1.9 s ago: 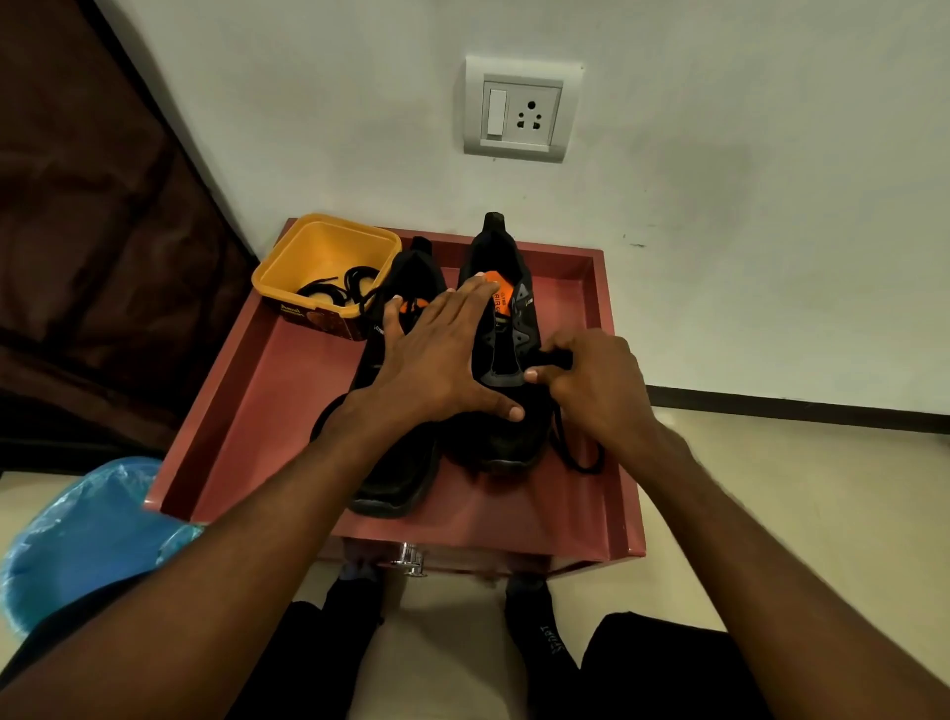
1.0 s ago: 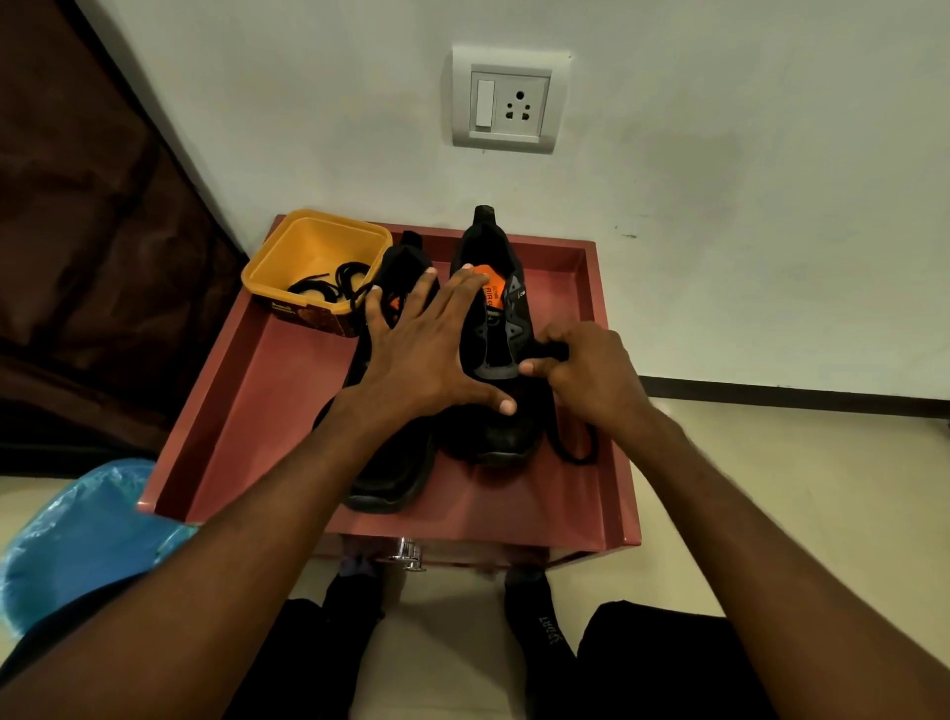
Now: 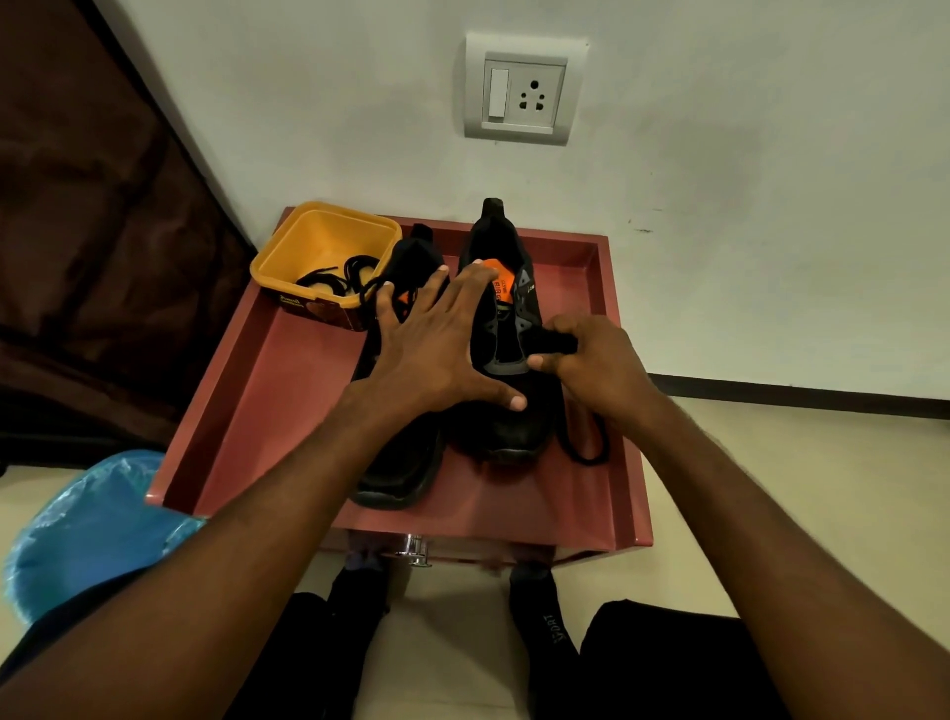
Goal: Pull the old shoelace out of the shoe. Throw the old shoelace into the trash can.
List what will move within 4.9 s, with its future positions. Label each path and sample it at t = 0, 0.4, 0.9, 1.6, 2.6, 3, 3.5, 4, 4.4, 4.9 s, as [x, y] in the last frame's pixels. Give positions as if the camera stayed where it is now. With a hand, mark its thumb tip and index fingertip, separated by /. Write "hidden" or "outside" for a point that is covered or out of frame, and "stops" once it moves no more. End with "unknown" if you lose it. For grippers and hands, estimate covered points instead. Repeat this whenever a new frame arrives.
black shoelace: [557, 344] [583, 343] [562, 334] [564, 328] [592, 256] [560, 330] [490, 325] [519, 288] [402, 275] [164, 360]
left hand: [529, 402]/[492, 266] [529, 397]/[491, 265] [527, 396]/[491, 264] [524, 398]/[492, 264] [554, 302]/[542, 292] [467, 245]/[474, 226] [461, 214]/[472, 178] [531, 304]/[545, 296] [377, 260]/[398, 244] [83, 405]/[104, 388]
right hand: [531, 356]/[530, 350] [577, 308]/[567, 316] [535, 339]/[536, 340] [534, 340]/[534, 326] [604, 247]/[564, 239] [571, 328]/[601, 351] [469, 372]/[468, 328] [533, 264]/[526, 230] [376, 324]/[397, 251] [119, 394]/[119, 370]

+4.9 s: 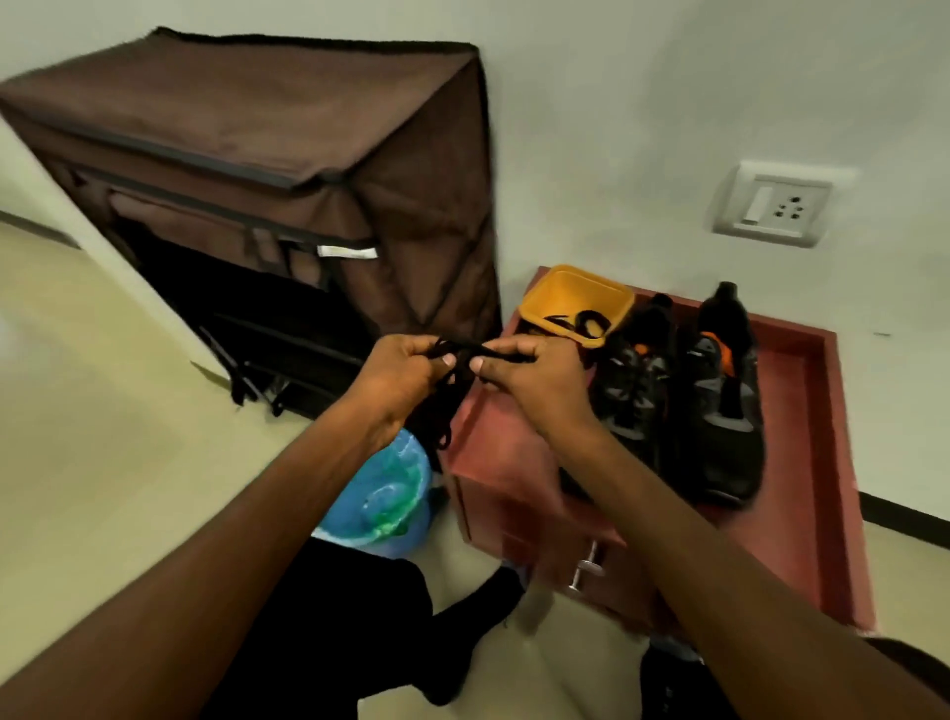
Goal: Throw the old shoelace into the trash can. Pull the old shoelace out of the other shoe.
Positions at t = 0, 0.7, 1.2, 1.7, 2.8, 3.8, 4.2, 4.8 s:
black shoelace: [462, 356] [361, 472] [385, 502] stops
black shoelace: [635, 374] [635, 374] [635, 374] [635, 374] [675, 368] [673, 375] [661, 388] [658, 393]
left hand: [449, 369]/[468, 361] [343, 451]/[349, 449] [397, 375]/[417, 360] [631, 362]/[638, 354] [667, 374]/[665, 355] [561, 285]/[575, 274] [639, 363]/[649, 331] [663, 375]/[658, 365]
right hand: [480, 366]/[483, 353] [358, 457]/[358, 452] [441, 382]/[418, 373] [706, 368]/[698, 354] [727, 367]/[735, 344] [885, 317]/[888, 305] [720, 371]/[726, 330] [642, 414]/[673, 357]

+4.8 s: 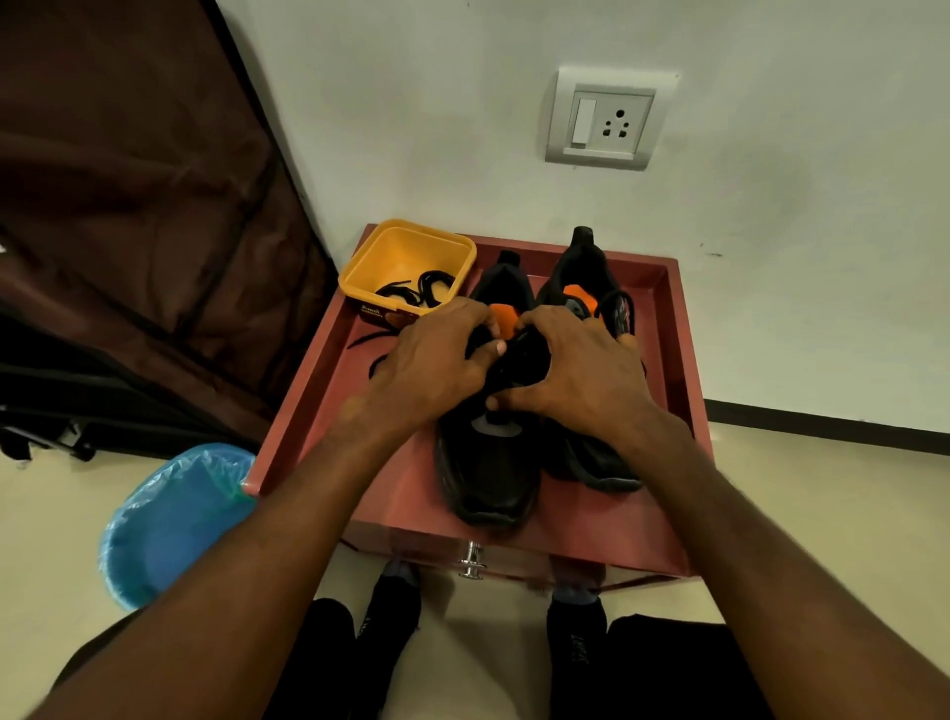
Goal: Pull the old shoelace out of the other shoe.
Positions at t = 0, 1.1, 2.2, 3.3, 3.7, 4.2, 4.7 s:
black shoelace: [502, 365] [505, 356] [495, 328] [470, 299] [483, 342] [443, 301] [489, 356]
left hand: [503, 343]/[498, 331] [493, 330]/[502, 325] [477, 300]/[490, 303] [432, 242]/[462, 264] [494, 343]/[475, 332] [391, 249]/[387, 251] [471, 343]/[476, 338]
right hand: [482, 398]/[512, 319] [486, 404]/[509, 322] [489, 402]/[513, 314] [480, 397]/[504, 306] [478, 397]/[493, 307] stops

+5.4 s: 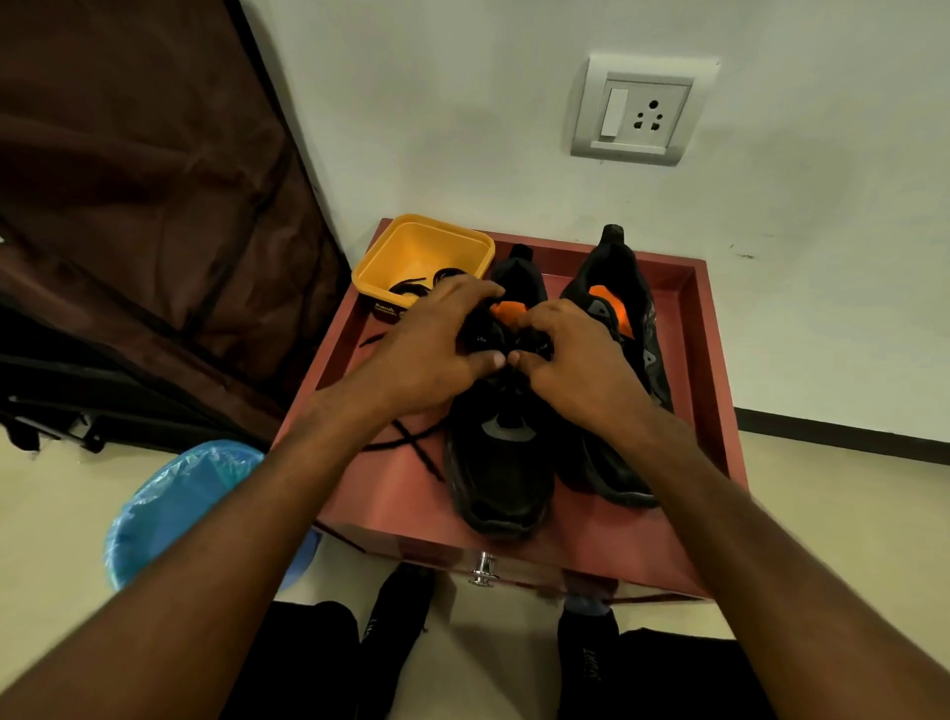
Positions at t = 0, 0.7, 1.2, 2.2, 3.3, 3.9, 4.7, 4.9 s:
black shoelace: [505, 371] [509, 339] [511, 327] [530, 335] [521, 347] [553, 344] [508, 371] [516, 367]
left hand: [499, 362]/[501, 295] [520, 408]/[502, 317] [519, 406]/[496, 311] [520, 403]/[502, 304] [522, 406]/[506, 307] [522, 403]/[514, 312] [515, 362]/[515, 327] [517, 358]/[515, 328]
right hand: [512, 352]/[510, 316] [527, 338]/[524, 334] [538, 306]/[528, 319] [553, 290]/[556, 288] [535, 333]/[543, 341] [653, 248]/[649, 261] [495, 412]/[517, 327] [502, 409]/[527, 337]

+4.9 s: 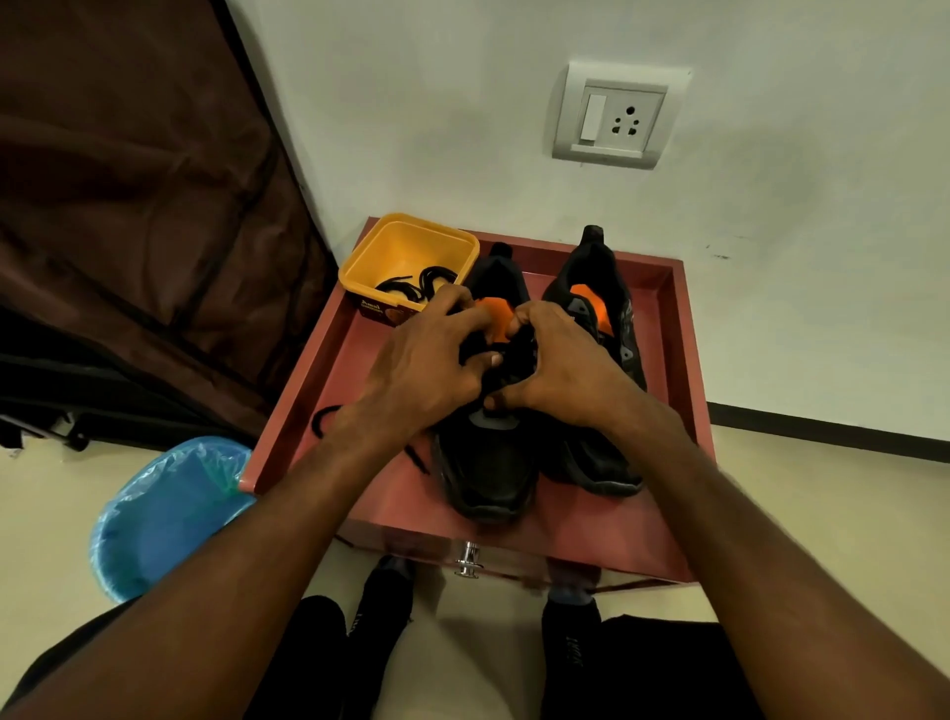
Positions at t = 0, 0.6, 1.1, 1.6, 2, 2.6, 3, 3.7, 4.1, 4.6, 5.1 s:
black shoelace: [499, 362] [500, 360] [492, 351] [490, 354] [498, 358] [492, 355] [473, 349] [458, 350] [442, 366] [410, 403] [490, 363]
left hand: [499, 353]/[498, 324] [500, 353]/[501, 331] [478, 341]/[490, 347] [486, 333]/[495, 335] [507, 345]/[500, 339] [493, 337]/[487, 339] [487, 299]/[479, 308] [463, 289]/[455, 295] [429, 306]/[433, 303] [416, 339]/[414, 341] [496, 386]/[495, 327]
right hand: [485, 403]/[509, 333] [484, 401]/[503, 326] [484, 404]/[501, 331] [482, 407]/[502, 331] [487, 406]/[507, 324] [483, 405]/[505, 327] [484, 405]/[502, 325] [488, 407]/[503, 329] [486, 411]/[503, 334] [485, 408]/[499, 338] [501, 349]/[498, 352]

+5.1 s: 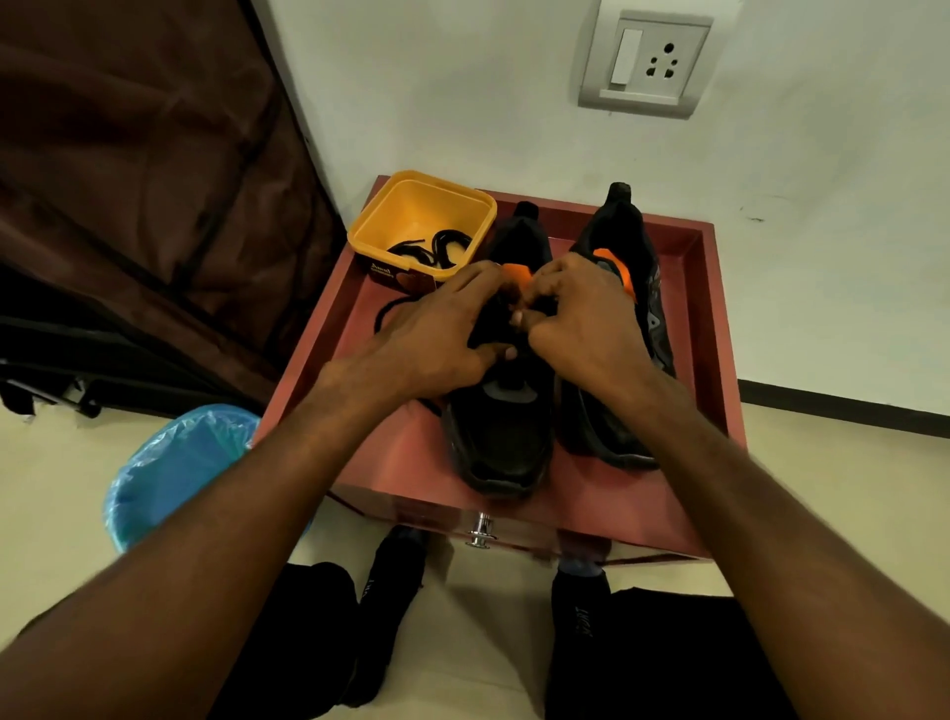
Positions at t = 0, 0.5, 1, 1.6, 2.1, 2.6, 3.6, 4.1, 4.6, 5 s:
black shoelace: [509, 330] [515, 320] [527, 309] [531, 303] [520, 330] [530, 325] [525, 323] [524, 324] [539, 306] [523, 319]
right hand: [521, 315]/[518, 317] [529, 295]/[536, 294] [565, 299]/[546, 294] [585, 278]/[571, 270] [530, 315]/[530, 321] [546, 288]/[553, 264] [533, 307]/[539, 309] [526, 308]/[540, 311] [572, 272]/[556, 287] [512, 316]/[534, 307]

